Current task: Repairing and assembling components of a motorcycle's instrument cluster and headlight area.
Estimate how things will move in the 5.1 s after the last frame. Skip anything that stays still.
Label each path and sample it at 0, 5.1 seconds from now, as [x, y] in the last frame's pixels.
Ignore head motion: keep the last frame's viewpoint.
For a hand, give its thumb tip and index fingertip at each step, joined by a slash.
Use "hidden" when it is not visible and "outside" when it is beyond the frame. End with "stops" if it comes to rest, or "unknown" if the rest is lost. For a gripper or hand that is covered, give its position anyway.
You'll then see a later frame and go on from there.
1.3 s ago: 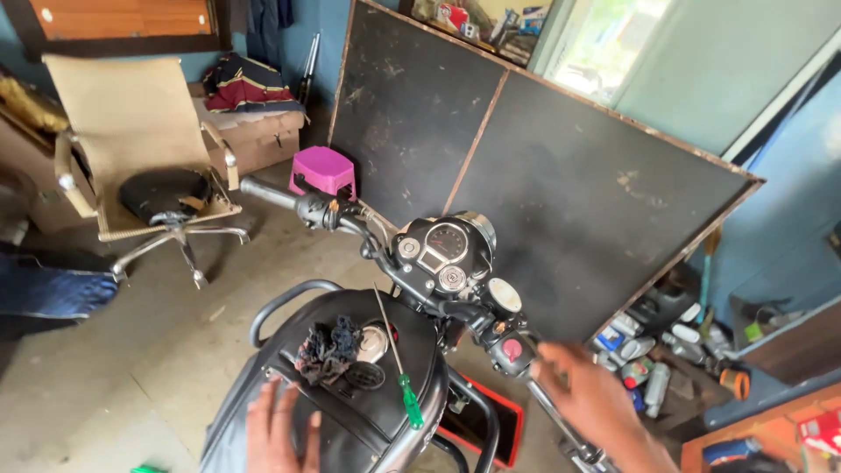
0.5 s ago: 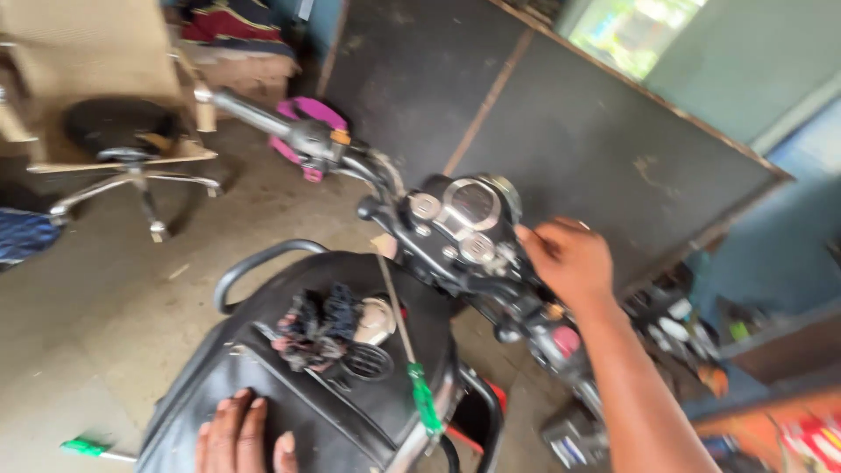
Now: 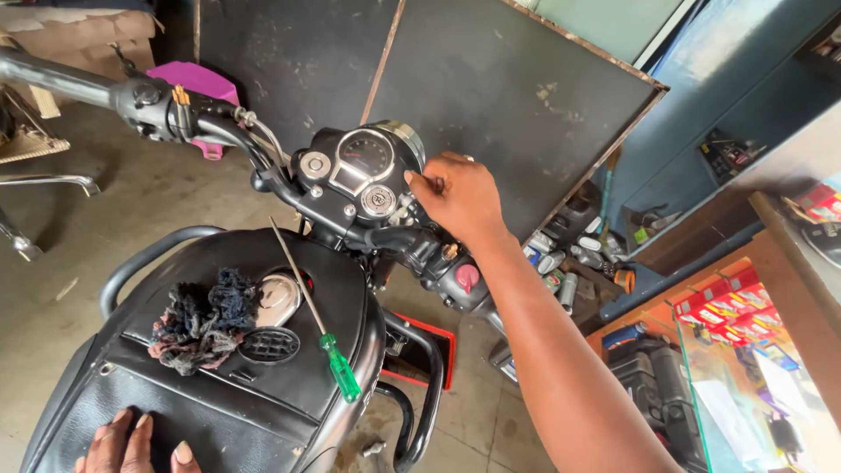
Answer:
left hand: [178, 441]/[142, 429] [495, 444]/[501, 440]
right hand: [409, 175]/[431, 187] [640, 459]/[613, 443]

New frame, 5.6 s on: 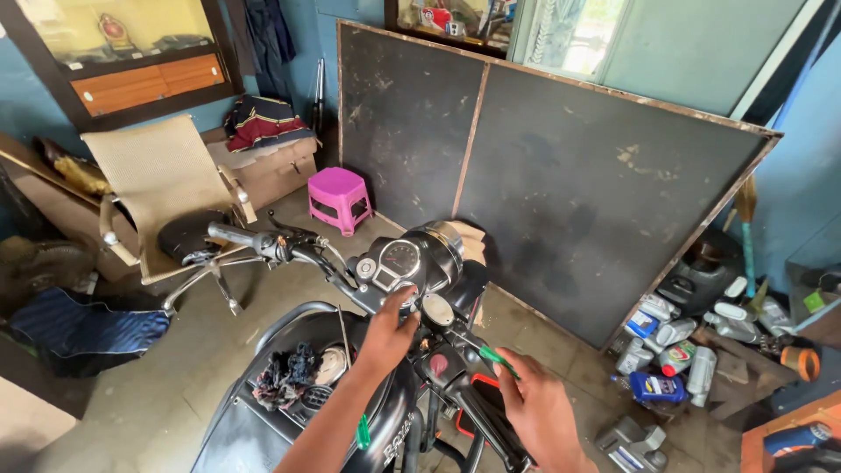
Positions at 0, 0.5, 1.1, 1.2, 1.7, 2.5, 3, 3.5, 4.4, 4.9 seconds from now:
small green-handled screwdriver: [486, 352] [470, 321] [448, 311] [446, 308] [457, 332] [455, 273] [443, 267] [439, 257] [430, 262] [424, 262]
left hand: [416, 313]/[412, 288] [403, 288]/[408, 279] stops
right hand: [497, 370]/[499, 350] [483, 335]/[481, 319] [456, 312]/[453, 312] [458, 316]/[454, 316] [461, 343]/[459, 324] [460, 285]/[447, 280] [455, 273]/[441, 276] [450, 267]/[436, 271] [443, 269]/[430, 273] [431, 270]/[421, 277]

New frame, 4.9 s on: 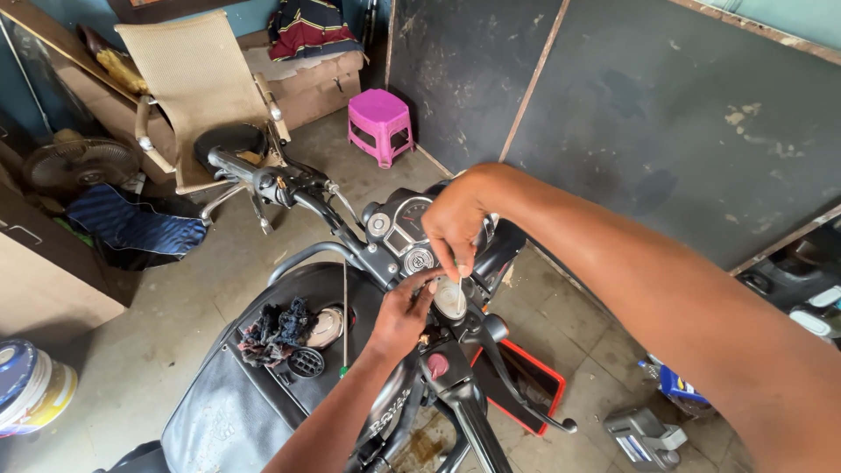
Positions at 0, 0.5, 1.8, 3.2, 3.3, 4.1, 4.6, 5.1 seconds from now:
small green-handled screwdriver: [460, 264] [455, 258] [470, 272] [477, 365] [477, 364] [508, 404] [474, 421] [471, 420]
left hand: [436, 286]/[443, 272] [434, 283]/[439, 272] [434, 287]/[442, 273] [425, 286]/[433, 273] [425, 286]/[433, 274] [431, 326]/[457, 295] [434, 313]/[462, 286] [429, 324]/[461, 302]
right hand: [467, 277]/[453, 280] [463, 272]/[452, 277] [478, 271]/[467, 275] [473, 370]/[475, 353] [473, 367]/[475, 350] [502, 404]/[498, 395] [468, 428]/[476, 408] [467, 429]/[475, 408]

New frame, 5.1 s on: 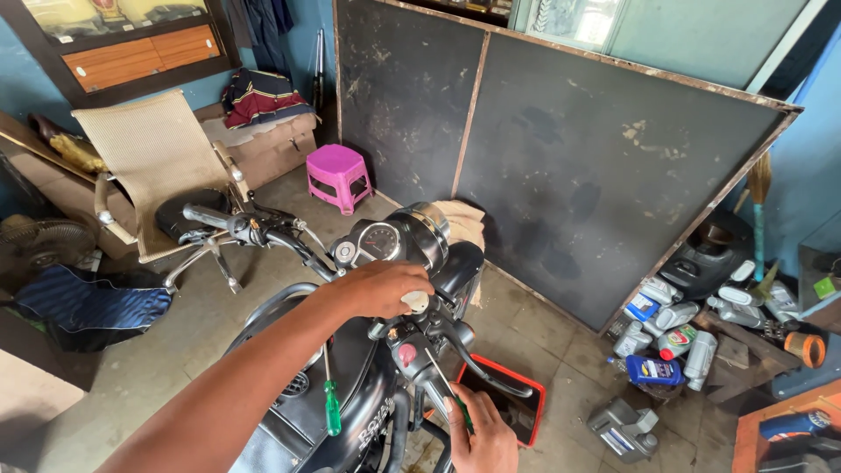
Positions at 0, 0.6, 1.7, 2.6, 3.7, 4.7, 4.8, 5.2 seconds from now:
small green-handled screwdriver: [453, 393] [448, 389] [451, 394] [449, 396] [448, 396] [478, 377] [478, 376] [467, 377]
round white reservoir insert: [415, 300] [299, 301] hidden [306, 349] stops
black rubber reservoir diaphragm: hidden [404, 298] [404, 298] [411, 295] [405, 278] stops
front brake lever: [489, 377] [489, 377] [489, 377] [489, 377] [489, 377] [477, 370] [476, 371] [463, 369]
left hand: [406, 316]/[430, 294] [283, 296]/[305, 294] [347, 291]/[344, 288] [407, 275]/[404, 270] [386, 272]/[390, 270] [396, 262]/[394, 264] stops
right hand: [451, 401]/[456, 383] [450, 402]/[453, 383] [449, 401]/[456, 382] [447, 405]/[451, 385] [445, 404]/[451, 384] [432, 415]/[490, 361] [431, 422]/[492, 358] [436, 416]/[474, 381]

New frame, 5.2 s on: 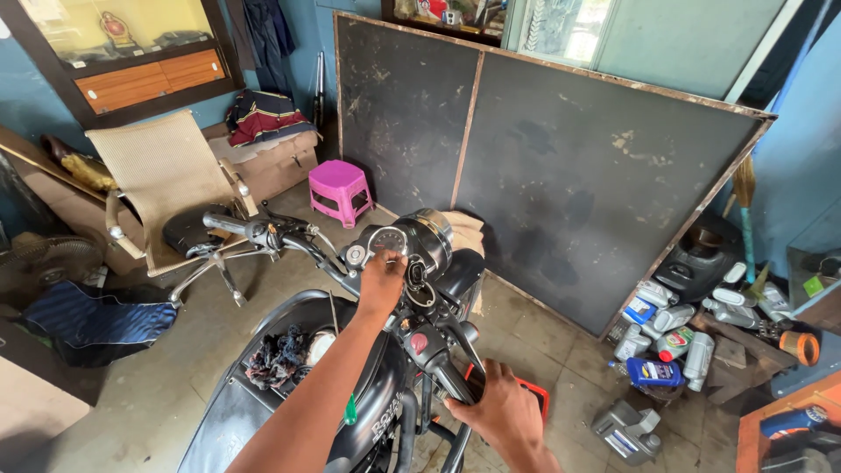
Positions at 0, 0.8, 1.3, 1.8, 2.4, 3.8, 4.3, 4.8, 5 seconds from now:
small green-handled screwdriver: [480, 367] [476, 367] [474, 366] [490, 369] [528, 405] [566, 463] outside [429, 423] [378, 403]
black rubber reservoir diaphragm: [417, 272] [416, 271] [418, 272] [424, 275] [428, 274] [431, 263] [423, 264] [262, 363] [259, 452]
front brake lever: [474, 361] [473, 365] [471, 367] [489, 366] [499, 364] stops
left hand: [406, 260]/[404, 262] [407, 258]/[406, 261] [407, 258]/[405, 260] [416, 263]/[413, 261] [425, 274]/[423, 269] [425, 254]/[423, 249] [411, 253]/[409, 248] [246, 378]/[250, 366] [228, 455]/[239, 447]
right hand: [451, 403]/[486, 371] [450, 402]/[482, 367] [451, 400]/[481, 359] [453, 392]/[491, 350] [502, 410]/[520, 391] [540, 467]/[556, 450] outside/[549, 462] unknown

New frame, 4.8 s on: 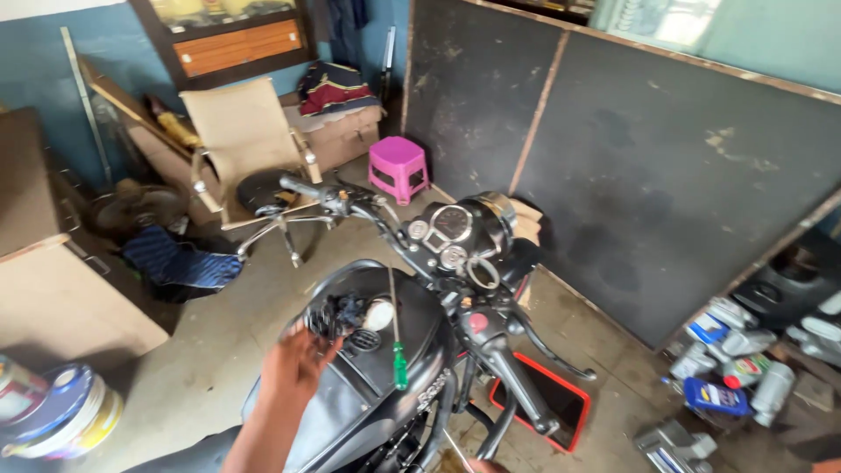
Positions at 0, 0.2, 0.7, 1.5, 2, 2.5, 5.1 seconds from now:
small green-handled screwdriver: [472, 401] [424, 373] [389, 307] [374, 316] stops
black rubber reservoir diaphragm: [323, 319] [314, 399] [281, 455] [333, 409] outside outside hidden
dark crumpled rag: [344, 311] [344, 311] [344, 311] [344, 311] [344, 311] hidden [328, 281]
left hand: [308, 331]/[313, 320] [288, 397]/[298, 391] [265, 451]/[268, 450] [322, 405]/[319, 403] outside/[551, 464] outside [328, 287]/[328, 273]

